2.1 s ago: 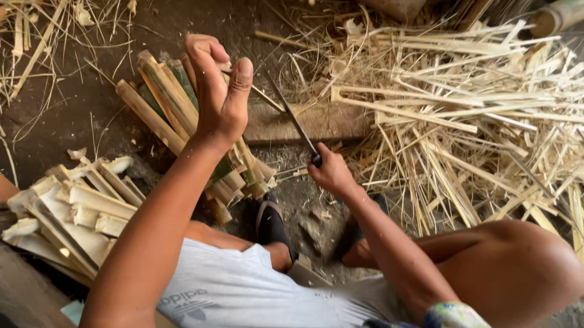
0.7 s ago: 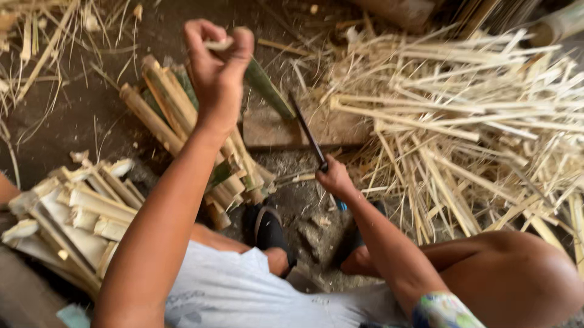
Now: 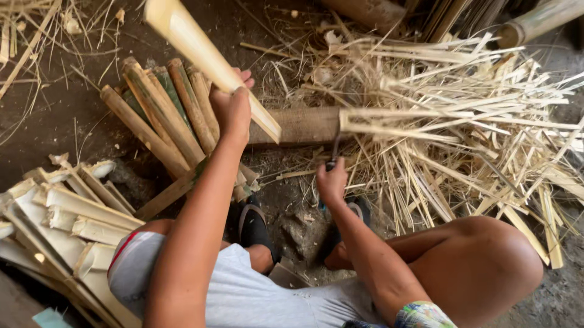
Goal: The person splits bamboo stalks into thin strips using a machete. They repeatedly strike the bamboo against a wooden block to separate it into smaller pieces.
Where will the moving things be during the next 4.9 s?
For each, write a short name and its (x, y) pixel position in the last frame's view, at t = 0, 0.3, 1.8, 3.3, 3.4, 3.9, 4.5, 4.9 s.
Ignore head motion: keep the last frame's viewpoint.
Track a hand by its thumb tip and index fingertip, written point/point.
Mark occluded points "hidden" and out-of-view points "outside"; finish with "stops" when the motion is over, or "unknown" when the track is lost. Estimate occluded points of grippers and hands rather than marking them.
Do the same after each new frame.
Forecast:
machete: (335, 148) (305, 141) (262, 126) (276, 139) (260, 119) (272, 122) (258, 114) (298, 146)
green split bamboo piece: (214, 66) (230, 92) (216, 89) (201, 81) (213, 77) (223, 80) (208, 67) (225, 73)
left hand: (245, 94)/(242, 76) (214, 62)/(210, 55) (139, 45)/(191, 63) (179, 50)/(177, 50) (205, 52)/(192, 50) (220, 45)/(189, 35) (183, 26)/(143, 18) (228, 45)/(176, 30)
right hand: (321, 166)/(330, 167) (308, 178)/(315, 173) (276, 176)/(284, 167) (294, 180)/(297, 169) (280, 181)/(285, 170) (286, 173)/(292, 166) (279, 167)/(285, 159) (308, 184)/(314, 177)

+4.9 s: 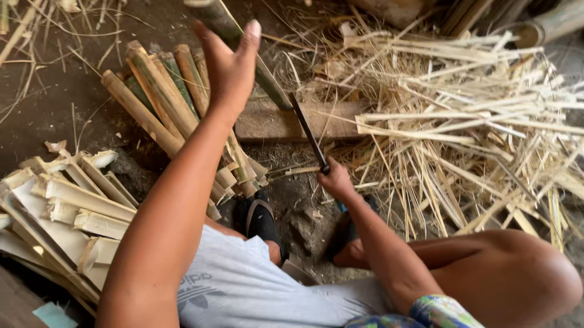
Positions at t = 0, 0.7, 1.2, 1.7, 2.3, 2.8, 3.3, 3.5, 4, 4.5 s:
machete: (310, 137) (428, 134) (290, 113) (211, 154) (200, 157) (207, 142) (264, 129) (283, 109) (334, 98) (317, 109)
green split bamboo piece: (251, 59) (304, 48) (204, 80) (146, 122) (166, 125) stops
tan split bamboo piece with green patch: (215, 161) (215, 161) (215, 161) (215, 161) (141, 205) (127, 174) (141, 103) (207, 85) (314, 131) (299, 129)
left hand: (255, 29)/(203, 11) (327, 64)/(315, 62) (182, 14)/(163, 5) (130, 88)/(88, 101) (146, 189)/(139, 201) (128, 155)/(133, 154) (176, 78)/(167, 79) (233, 59)/(224, 69) (312, 141)/(309, 125) (306, 138)/(304, 119)
right hand: (320, 175)/(325, 168) (406, 144)/(419, 146) (292, 157)/(299, 155) (231, 196)/(236, 188) (223, 197)/(229, 189) (232, 188)/(241, 182) (274, 170)/(283, 164) (293, 157)/(301, 146) (339, 183)/(340, 163) (328, 187)/(332, 172)

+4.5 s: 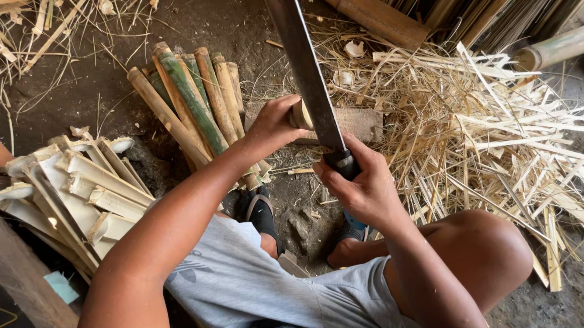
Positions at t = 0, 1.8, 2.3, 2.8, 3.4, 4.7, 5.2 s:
machete: (315, 96) (327, 91) (311, 111) (290, 127) (285, 114) (303, 82) (295, 141)
tan split bamboo piece with green patch: (300, 117) (308, 104) (300, 97) (287, 94) (265, 83) (251, 46) (255, 48)
left hand: (308, 131)/(308, 114) (291, 118)/(291, 95) (304, 14)/(280, 35) (291, 49)/(277, 70) (238, 15)/(251, 19) (252, 20)/(257, 23) (264, 19)/(269, 18)
right hand: (317, 168)/(323, 155) (328, 155)/(346, 150) (316, 149)/(324, 144) (301, 157)/(308, 151) (293, 154)/(301, 149) (292, 137)/(300, 133) (289, 144)/(294, 141)

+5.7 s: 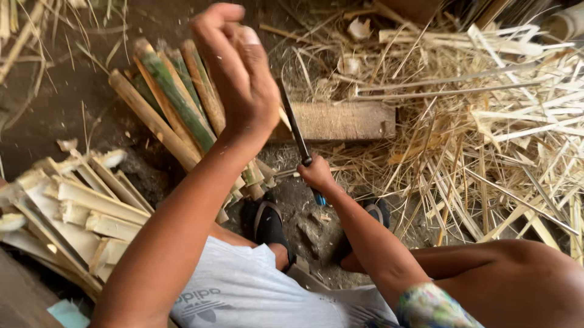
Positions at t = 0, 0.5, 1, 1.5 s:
machete: (295, 129) (292, 131) (275, 136) (303, 144)
tan split bamboo piece with green patch: (269, 91) (268, 121) (268, 122) (271, 130)
left hand: (242, 22)/(242, 19) (251, 99)/(246, 112) (237, 105)/(237, 119) (251, 127)/(237, 138)
right hand: (301, 166)/(307, 164) (308, 190)/(318, 185) (303, 185)/(309, 178) (331, 183)/(336, 175)

